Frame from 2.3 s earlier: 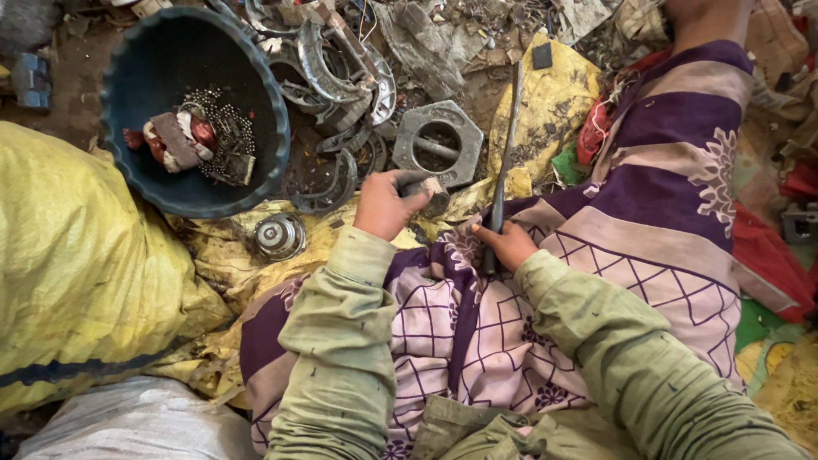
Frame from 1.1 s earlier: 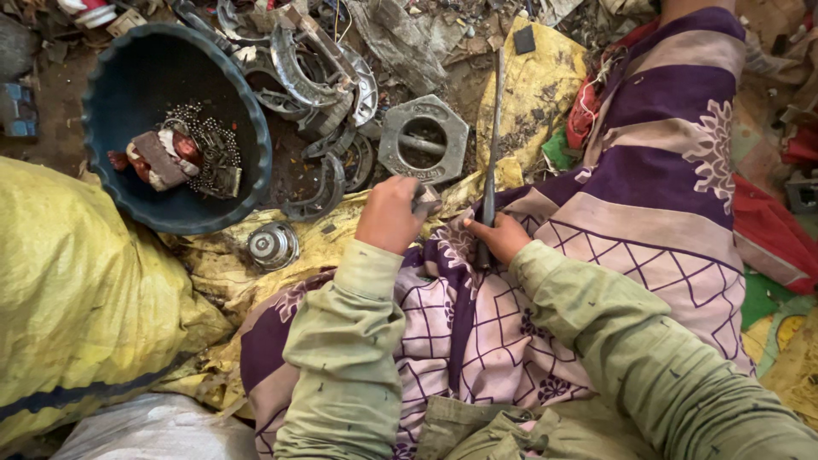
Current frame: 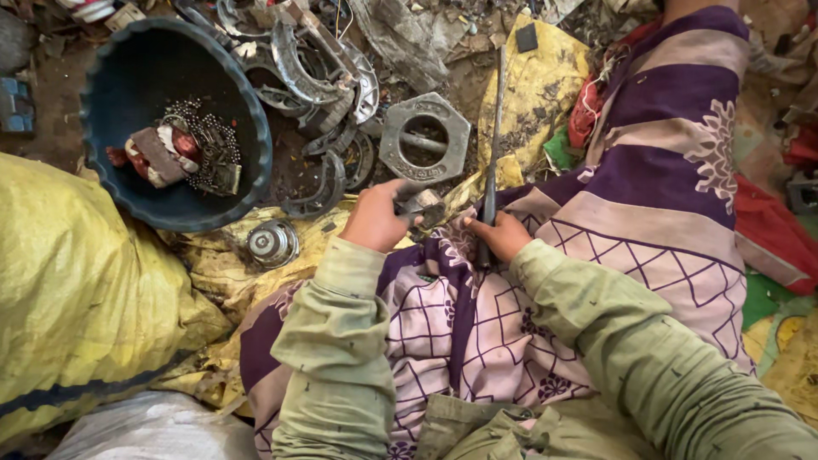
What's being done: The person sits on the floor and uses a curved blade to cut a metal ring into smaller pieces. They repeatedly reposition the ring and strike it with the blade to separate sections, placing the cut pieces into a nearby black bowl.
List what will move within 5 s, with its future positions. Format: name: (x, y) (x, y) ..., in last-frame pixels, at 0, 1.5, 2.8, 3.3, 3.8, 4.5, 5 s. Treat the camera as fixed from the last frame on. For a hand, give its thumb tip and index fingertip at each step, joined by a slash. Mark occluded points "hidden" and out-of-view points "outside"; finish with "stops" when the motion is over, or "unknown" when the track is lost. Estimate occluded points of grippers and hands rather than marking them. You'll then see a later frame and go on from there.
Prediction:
small metal ring piece: (421, 207) (413, 168) (421, 178) (425, 176) (423, 175) (330, 198) (381, 231)
curved blade with dark handle: (493, 160) (495, 157) (494, 157) (494, 157) (495, 156) (487, 170) (500, 200)
left hand: (420, 219)/(420, 188) (411, 167)/(408, 150) (428, 194)/(411, 175) (433, 196)/(413, 172) (441, 189)/(416, 163) (332, 186)/(332, 173) (372, 212)/(355, 210)
right hand: (460, 218)/(472, 225) (464, 217)/(477, 224) (462, 216)/(474, 225) (462, 215)/(474, 224) (463, 213)/(477, 221) (448, 178)/(470, 179) (446, 179)/(477, 152)

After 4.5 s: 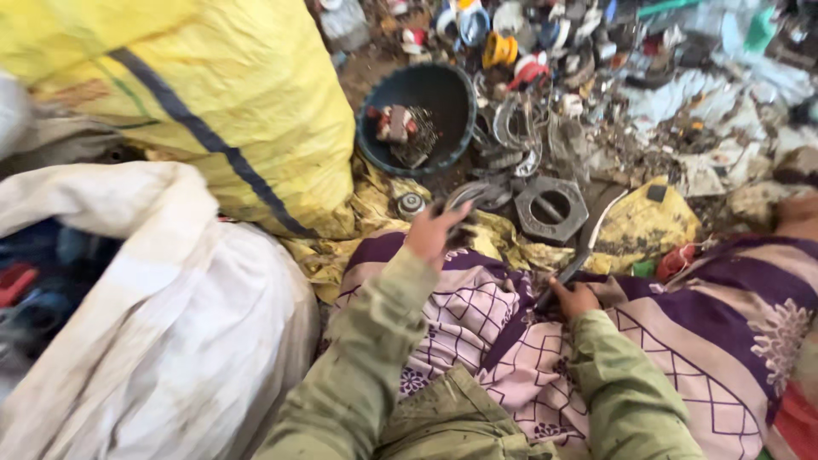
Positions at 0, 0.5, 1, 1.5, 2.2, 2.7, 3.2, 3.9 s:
small metal ring piece: (465, 204) (471, 258) (464, 251) (462, 249) (463, 254) (467, 258) (500, 252) (496, 249)
left hand: (474, 196)/(476, 192) (477, 238)/(463, 234) (483, 238)/(479, 230) (480, 240)/(475, 239) (484, 245)/(472, 240) (484, 254)/(483, 247) (515, 254)/(500, 243) (520, 244)/(504, 232)
right hand: (537, 262)/(551, 279) (537, 259)/(570, 259) (551, 235)/(585, 242) (563, 231)/(594, 238) (545, 229)/(576, 230) unknown

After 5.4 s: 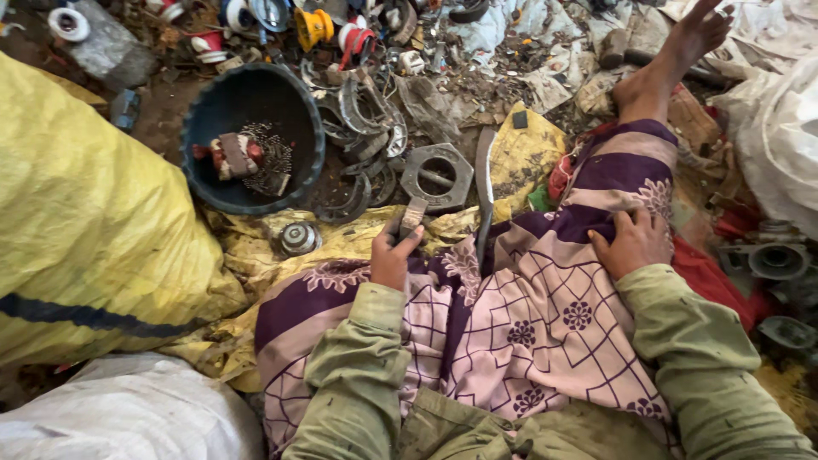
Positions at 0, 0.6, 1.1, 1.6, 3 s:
small metal ring piece: (409, 220) (405, 180) (439, 213) (441, 212) (428, 215)
curved blade with dark handle: (486, 198) (486, 198) (486, 198) (486, 198) (505, 210)
left hand: (421, 225)/(418, 210) (414, 185)/(410, 164) (443, 222)/(445, 204) (445, 224)/(446, 208) (430, 227)/(426, 204)
right hand: (587, 231)/(616, 211) (630, 176)/(667, 159) unknown

